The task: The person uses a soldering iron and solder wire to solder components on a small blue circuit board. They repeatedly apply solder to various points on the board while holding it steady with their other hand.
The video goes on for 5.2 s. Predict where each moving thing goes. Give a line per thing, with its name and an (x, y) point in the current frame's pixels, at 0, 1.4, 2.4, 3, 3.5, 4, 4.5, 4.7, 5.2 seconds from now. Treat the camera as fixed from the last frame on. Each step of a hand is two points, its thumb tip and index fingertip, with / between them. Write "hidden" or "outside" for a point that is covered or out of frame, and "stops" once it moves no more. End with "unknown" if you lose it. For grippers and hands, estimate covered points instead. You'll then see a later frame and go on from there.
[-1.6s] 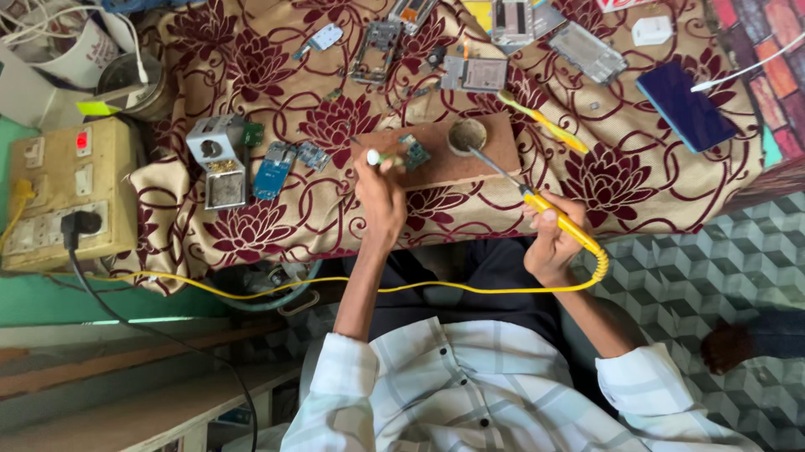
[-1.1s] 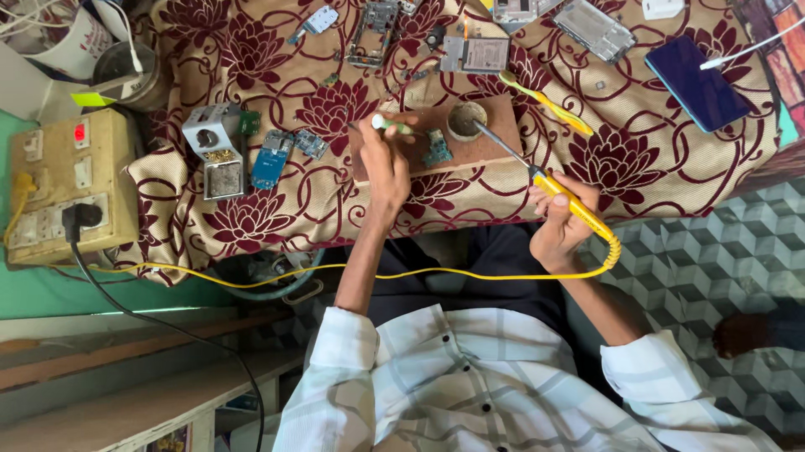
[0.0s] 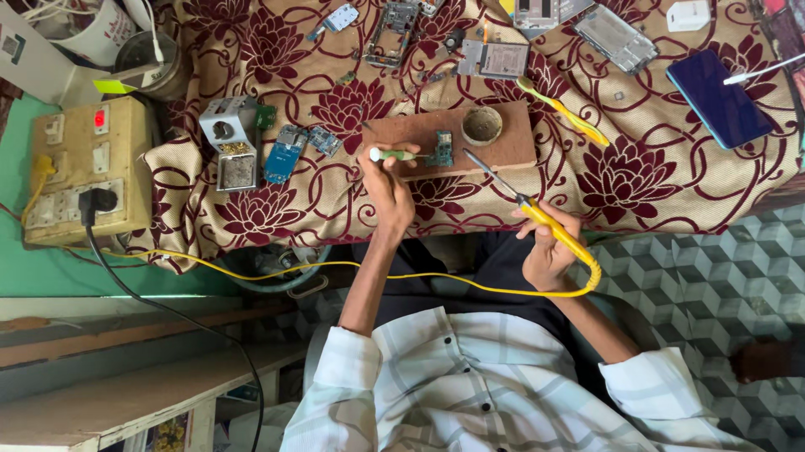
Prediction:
yellow soldering iron: (533, 212) (520, 195) (502, 202) (489, 189) (492, 188) (493, 191) (497, 194) (497, 192) (503, 197)
green precision screwdriver with white cap: (396, 154) (385, 165) (383, 164) (384, 161) (384, 167) stops
left hand: (386, 156)/(393, 150) (377, 163)/(382, 159) (371, 163)/(377, 157) (379, 162)/(379, 159) (381, 169)/(382, 165) stops
right hand: (543, 227)/(545, 205) (533, 202)/(531, 188) (512, 210)/(510, 194) (492, 204)/(501, 187) (493, 203)/(503, 187) (495, 206)/(504, 190) (500, 207)/(508, 190) (502, 212)/(511, 193) (520, 207)/(522, 197)

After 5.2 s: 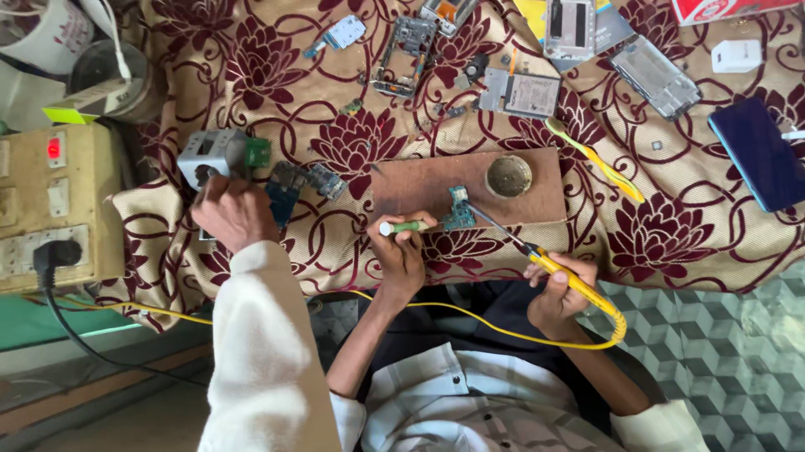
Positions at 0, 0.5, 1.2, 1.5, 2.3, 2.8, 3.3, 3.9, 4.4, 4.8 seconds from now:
yellow soldering iron: (540, 257) (543, 263) (539, 254) (525, 252) (538, 249) (609, 212) (587, 209) (546, 250) (558, 249) (554, 248)
right hand: (561, 274)/(560, 257) (560, 278)/(559, 260) (548, 247)/(552, 250) (528, 246)/(537, 252) (539, 238)/(546, 247) (640, 206)/(630, 212) (600, 202)/(596, 208) (569, 267)/(564, 247) (585, 256)/(572, 243) (581, 251)/(568, 244)

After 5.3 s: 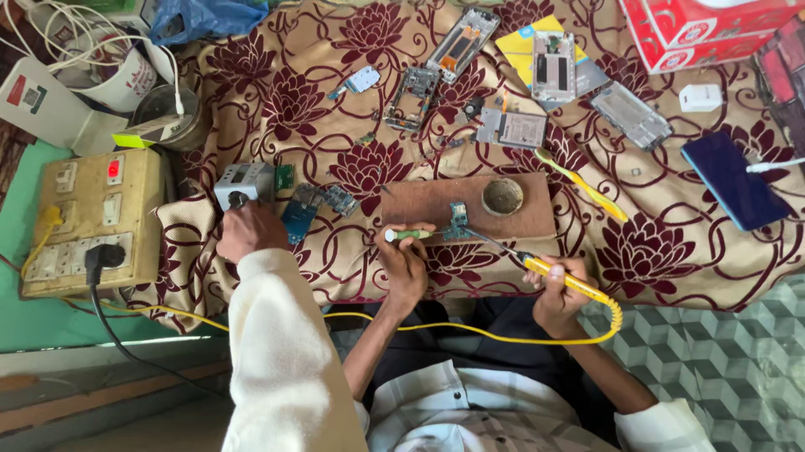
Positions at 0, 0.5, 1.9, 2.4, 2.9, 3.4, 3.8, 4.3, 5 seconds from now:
yellow soldering iron: (538, 265) (541, 261) (537, 267) (536, 267) (535, 265) (536, 260) (559, 266) (546, 274) (536, 263)
green precision screwdriver with white cap: (409, 234) (411, 233) (407, 231) (408, 230) (410, 228) (414, 227) (415, 228) (412, 223) (416, 216)
left hand: (403, 233)/(405, 231) (407, 232)/(406, 229) (405, 230)/(405, 229) (408, 229)/(404, 227) (409, 229)/(406, 224) (410, 227)/(406, 223) (411, 229)/(408, 222) (410, 226)/(409, 221) (406, 221)/(412, 212)
right hand: (554, 267)/(547, 262) (558, 267)/(551, 258) (556, 275)/(549, 261) (549, 272)/(543, 262) (545, 260)/(541, 258) (545, 255)/(545, 255) (583, 276)/(570, 260) (563, 282)/(553, 268) (540, 253)/(547, 264)

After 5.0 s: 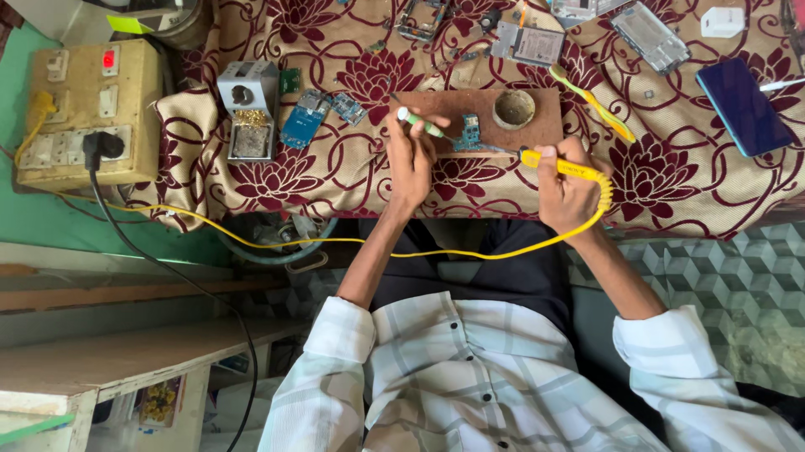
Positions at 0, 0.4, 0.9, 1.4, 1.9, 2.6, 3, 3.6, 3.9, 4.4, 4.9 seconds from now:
yellow soldering iron: (541, 161) (536, 139) (526, 111) (506, 85) (489, 76) (490, 83) (494, 89) (504, 81) (550, 136) (573, 174) (606, 103)
green precision screwdriver with white cap: (423, 124) (417, 119) (415, 110) stops
left hand: (412, 128)/(419, 117) (390, 132)/(426, 114) (511, 97)/(527, 57) (518, 78)/(526, 76) (489, 82)/(507, 69) (472, 109)/(508, 83) (488, 104)/(515, 85) (507, 103)/(522, 85) (573, 184)/(592, 168) (588, 229)/(621, 196) (479, 160)/(461, 136)
right hand: (546, 148)/(552, 162) (540, 127)/(546, 148) (509, 109)/(522, 112) (629, 145)/(664, 153) (706, 120)/(774, 95) (715, 119)/(741, 110) (711, 106)/(772, 105) (699, 142)/(777, 121) (570, 187)/(623, 163) (589, 193)/(608, 188) (641, 110)/(637, 103)

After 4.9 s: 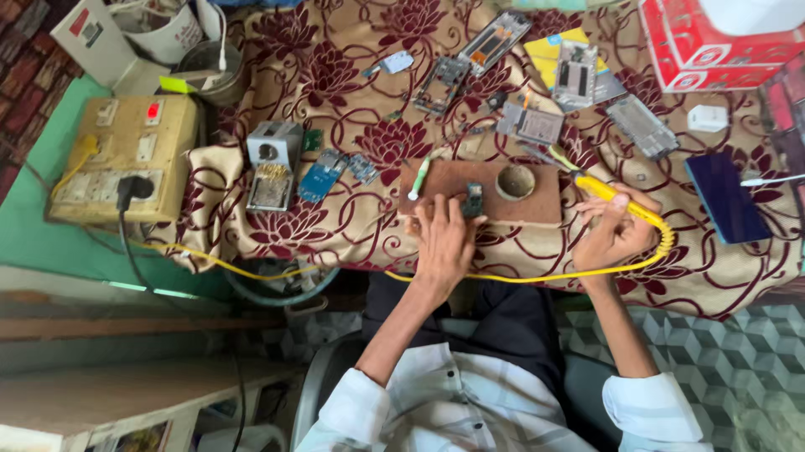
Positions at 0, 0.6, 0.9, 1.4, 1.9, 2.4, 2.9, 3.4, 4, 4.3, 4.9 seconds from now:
yellow soldering iron: (591, 186) (577, 196) (577, 202) (596, 204) (545, 244) (536, 242) (558, 238) (546, 236) stops
green precision screwdriver with white cap: (420, 176) (420, 176) (413, 179) (415, 181) (419, 189) (428, 191) (419, 191) (408, 198) stops
left hand: (474, 226)/(459, 202) (472, 220)/(454, 200) (452, 201)/(421, 189) (406, 193)/(401, 187) (406, 184)/(416, 184) (414, 187)/(424, 188) (406, 188)/(416, 187) (411, 202)/(398, 174) stops
right hand: (623, 196)/(620, 188) (607, 195)/(598, 195) (610, 197)/(599, 199) (636, 211)/(624, 208) (557, 266)/(575, 257) (539, 258)/(550, 244) (583, 242)/(569, 235) (573, 239)/(553, 230) (568, 239)/(552, 230) (569, 239)/(552, 231) (559, 237)/(552, 238)

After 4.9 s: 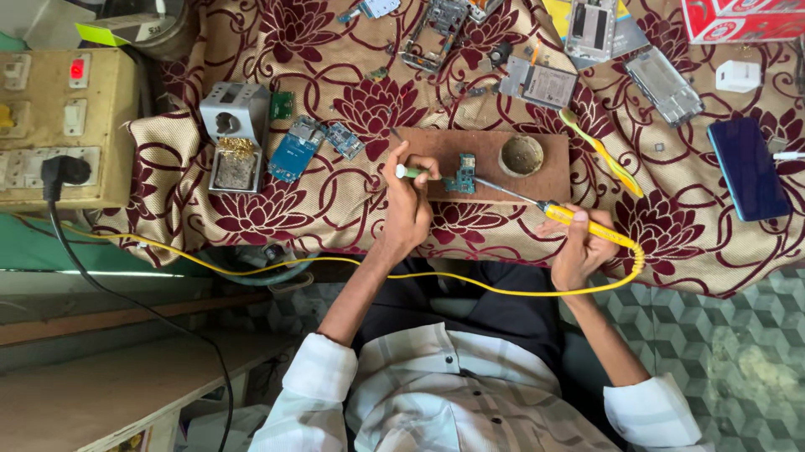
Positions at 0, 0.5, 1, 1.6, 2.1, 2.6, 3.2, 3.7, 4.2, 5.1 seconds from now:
yellow soldering iron: (558, 213) (554, 200) (555, 187) (601, 205) (608, 194) (558, 202) (553, 201) (551, 201) (542, 205) (551, 211)
green precision screwdriver with white cap: (415, 173) (416, 173) (418, 177) (417, 180) (418, 176) (418, 181) (418, 176) (419, 177) (419, 172) (431, 149)
left hand: (417, 178)/(404, 145) (418, 177)/(405, 145) (420, 186)/(408, 147) (423, 180)/(410, 152) (422, 180)/(409, 149) (424, 179)/(411, 150) (422, 183)/(410, 148) (425, 177)/(411, 145) (422, 176)/(406, 145) (422, 166)/(418, 113)
right hand: (580, 215)/(570, 214) (571, 194)/(565, 200) (572, 174)/(566, 181) (638, 213)/(619, 208) (623, 216)/(624, 196) (583, 210)/(567, 194) (574, 209)/(559, 195) (572, 204)/(559, 191) (553, 214)/(546, 204) (554, 212)/(552, 208)

